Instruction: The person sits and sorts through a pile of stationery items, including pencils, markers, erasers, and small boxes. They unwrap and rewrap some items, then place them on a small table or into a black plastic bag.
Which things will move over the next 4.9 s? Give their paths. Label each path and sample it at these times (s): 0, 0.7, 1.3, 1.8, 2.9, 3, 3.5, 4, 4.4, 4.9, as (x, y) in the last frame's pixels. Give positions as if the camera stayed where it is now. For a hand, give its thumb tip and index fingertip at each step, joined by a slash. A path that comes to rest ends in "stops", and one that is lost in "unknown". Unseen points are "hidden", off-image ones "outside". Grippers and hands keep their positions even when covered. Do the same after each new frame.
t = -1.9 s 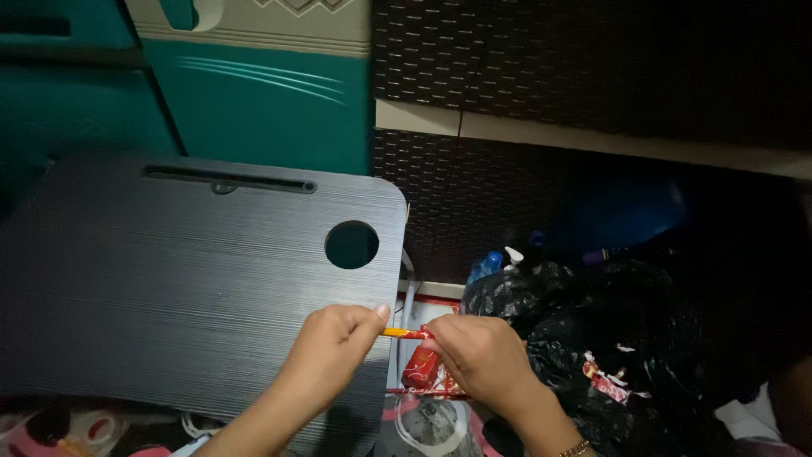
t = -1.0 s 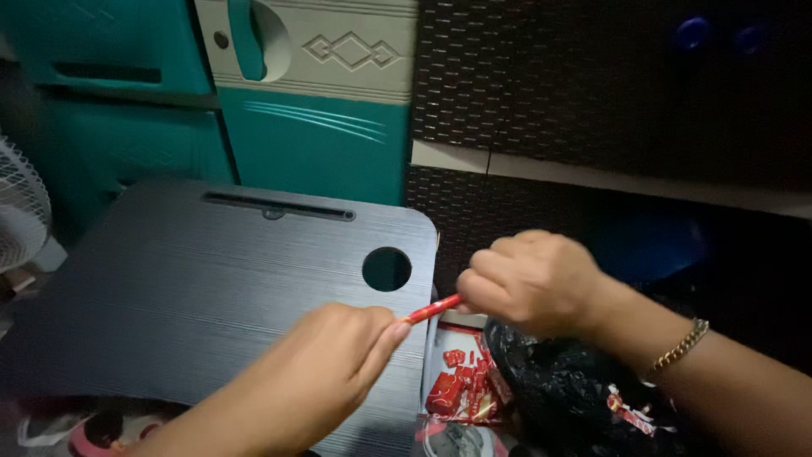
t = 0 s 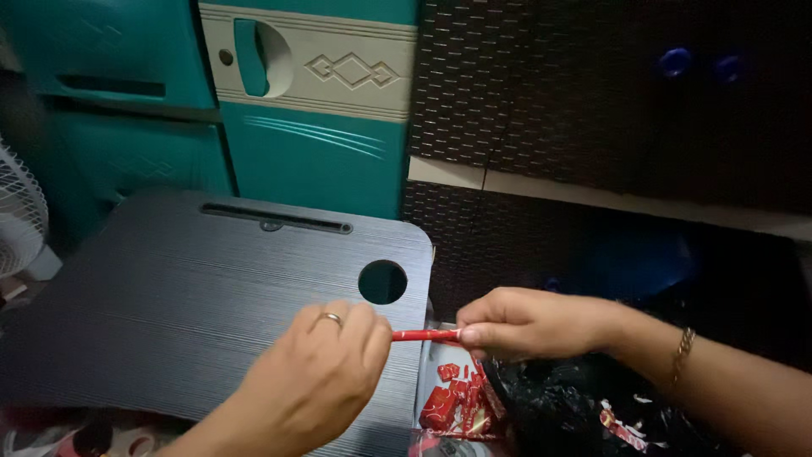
yellow pencil with red eraser: (419, 335) (404, 293) (405, 344) (425, 346) (420, 360) (436, 354) (454, 324) (427, 336) (442, 352) (413, 352)
red patterned wrapping paper: (425, 335) (425, 287) (420, 341) (436, 344) (438, 351) (453, 343) (470, 308) (442, 322) (457, 344) (430, 352)
left hand: (367, 356)/(357, 347) (365, 310)/(346, 318) (348, 354)/(349, 349) (357, 358)/(365, 371) (382, 388)/(378, 371) (396, 388)/(394, 364) (428, 348)/(429, 358) (397, 365)/(404, 378) (408, 370)/(405, 370) (372, 361)/(374, 348)
right hand: (459, 334)/(484, 361) (493, 268)/(480, 266) (499, 333)/(489, 333) (518, 329)/(511, 340) (503, 338)/(498, 345) (516, 323)/(509, 331) (630, 355)/(651, 362) (605, 372)/(614, 337) (506, 324)/(503, 306) (485, 360)/(479, 347)

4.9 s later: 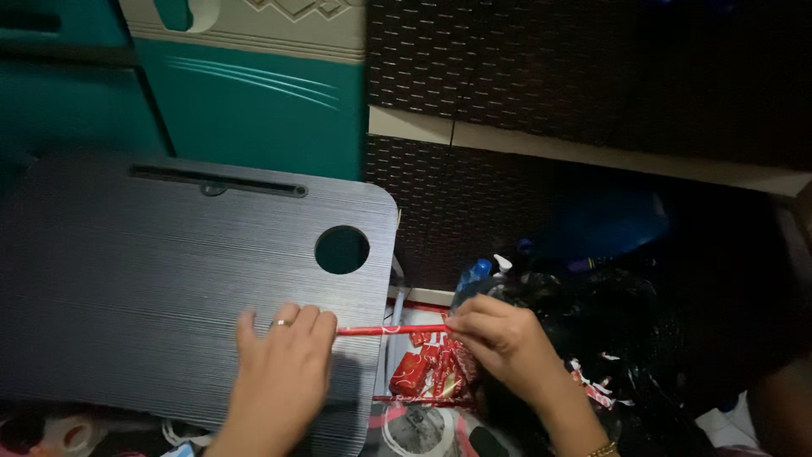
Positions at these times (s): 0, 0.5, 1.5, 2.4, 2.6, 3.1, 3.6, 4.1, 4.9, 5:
yellow pencil with red eraser: (374, 331) (365, 326) (431, 380) (402, 350) (397, 345) (394, 310) (413, 331) (428, 353) (395, 314) (388, 314)
red patterned wrapping paper: (393, 330) (378, 334) (431, 367) (411, 331) (407, 324) (427, 292) (436, 309) (442, 335) (401, 288) (394, 289)
left hand: (328, 344)/(332, 329) (348, 323)/(329, 311) unknown
right hand: (453, 335)/(447, 322) (436, 356)/(437, 365) (444, 316)/(439, 327) (504, 299)/(505, 305) (608, 317)/(619, 323) (549, 328)/(559, 311) (472, 289)/(464, 290) (467, 303)/(465, 307) (595, 364)/(606, 356) (592, 362)/(605, 358)

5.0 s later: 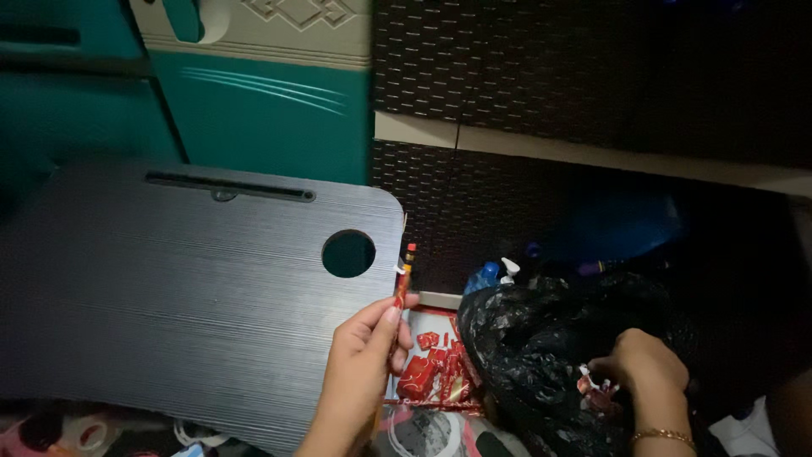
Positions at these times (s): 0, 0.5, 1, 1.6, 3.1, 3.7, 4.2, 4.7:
yellow pencil with red eraser: (395, 317) (398, 317) (406, 322) (417, 347) (394, 292) (422, 302) (431, 328) (450, 339)
red patterned wrapping paper: (401, 292) (404, 293) (412, 298) (432, 329) (398, 281) (429, 286) (446, 312) (455, 324)
left hand: (396, 311)/(418, 301) (399, 313)/(413, 308) (410, 318)/(413, 309) (438, 333)/(439, 326) (388, 283)/(393, 282) (419, 301)/(427, 297) (439, 323)/(444, 326) (454, 334)/(456, 337)
right hand: (602, 369)/(616, 364) (606, 368)/(620, 377) (611, 361)/(616, 338) (464, 303)/(451, 302) (575, 345)/(582, 350) (546, 314)/(541, 295) (467, 304)/(455, 305) (471, 308)/(465, 313)

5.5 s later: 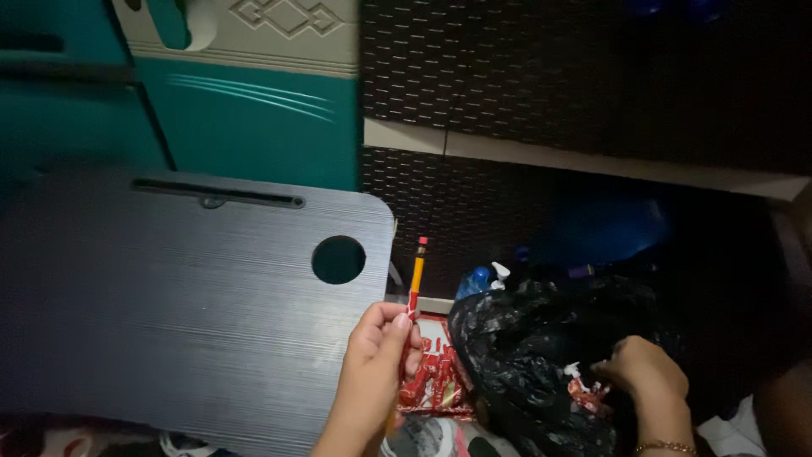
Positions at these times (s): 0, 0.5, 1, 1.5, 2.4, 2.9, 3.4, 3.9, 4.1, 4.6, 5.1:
yellow pencil with red eraser: (409, 330) (440, 341) (438, 334) (440, 329) (441, 335) (430, 334) (457, 296) (441, 297) (444, 285) (469, 299) (432, 271)
red patterned wrapping paper: (412, 306) (448, 320) (443, 321) (444, 318) (453, 320) (432, 324) (457, 294) (447, 285) (445, 280) (477, 288) (436, 258)
left hand: (405, 317)/(414, 316) (441, 338)/(442, 342) (433, 335)/(445, 343) (437, 334)/(444, 345) (441, 337)/(440, 339) (424, 337)/(452, 329) (426, 364)/(447, 367) (417, 361)/(409, 347) (432, 365)/(423, 345) (441, 360)/(436, 347) (409, 342)/(418, 345)
right hand: (602, 371)/(612, 371) (468, 311)/(457, 288) (457, 315)/(455, 308) (456, 316)/(459, 302) (468, 312)/(470, 309) (460, 313)/(455, 291) (462, 321)/(453, 312) (433, 343)/(437, 328) (439, 336)/(439, 332) (472, 319)/(475, 322) (610, 353)/(615, 348)

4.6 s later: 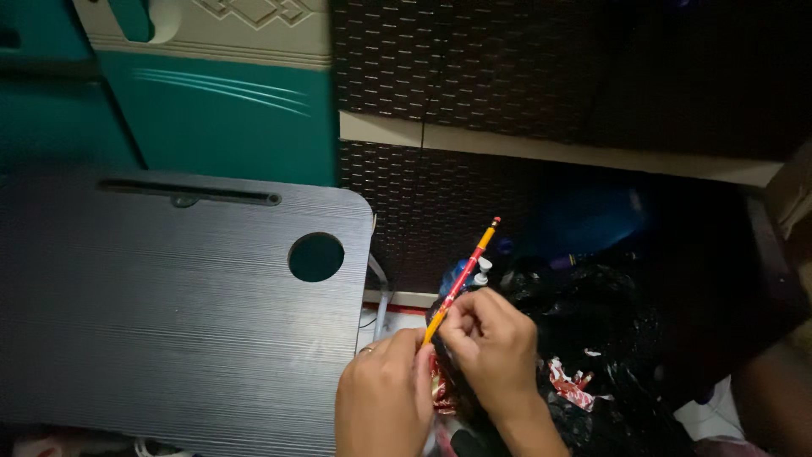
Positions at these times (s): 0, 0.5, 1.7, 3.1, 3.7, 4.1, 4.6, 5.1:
yellow pencil with red eraser: (454, 291) (415, 262) (475, 331) (363, 346) (85, 368) outside outside outside
red patterned wrapping paper: (462, 279) (420, 250) (621, 317) hidden hidden hidden hidden hidden
left hand: (426, 353)/(421, 340) (394, 336)/(403, 338) (427, 383)/(431, 384) (328, 423)/(322, 405) outside outside (138, 446)/outside outside
right hand: (457, 310)/(460, 314) (596, 340)/(601, 335) (624, 326)/(631, 332) (410, 308)/(403, 315) (537, 276)/(542, 285) (538, 273)/(541, 289) (559, 292)/(568, 304) (551, 293)/(565, 298)

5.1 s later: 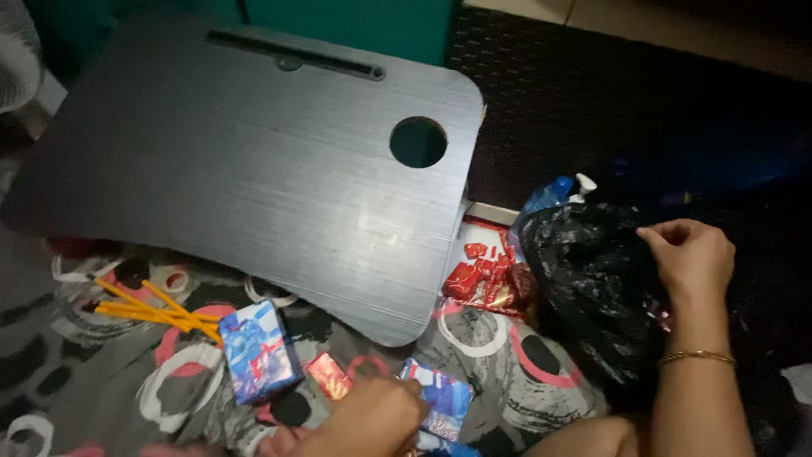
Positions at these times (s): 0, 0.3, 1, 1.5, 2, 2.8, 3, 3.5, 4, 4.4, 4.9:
white marker with black cap: (444, 446) (451, 437) (467, 419) (422, 297) (436, 256) (417, 224) (430, 224) (431, 266) (445, 268) (436, 249) (439, 239)
blue patterned wrapping paper: (444, 446) (451, 437) (467, 419) (422, 297) (436, 256) (417, 224) (430, 224) (434, 266) (495, 265) (512, 206) (667, 303)
left hand: (404, 435)/(407, 419) (424, 421)/(425, 405) (435, 414)/(429, 408) (408, 300)/(423, 310) (437, 285)/(431, 269) (422, 252)/(427, 229) (424, 254)/(438, 243) (405, 267)/(401, 240) (413, 286)/(410, 272) (413, 280)/(407, 250) (424, 269)/(434, 248)
right hand: (644, 230)/(658, 237) (644, 242)/(651, 220) (575, 211)/(584, 200) (464, 241)/(447, 223) (477, 234)/(465, 236) (448, 261)/(437, 245) (450, 256)/(440, 248) (451, 282)/(460, 270) (473, 285)/(467, 291) (525, 216)/(507, 223) (681, 282)/(688, 279)

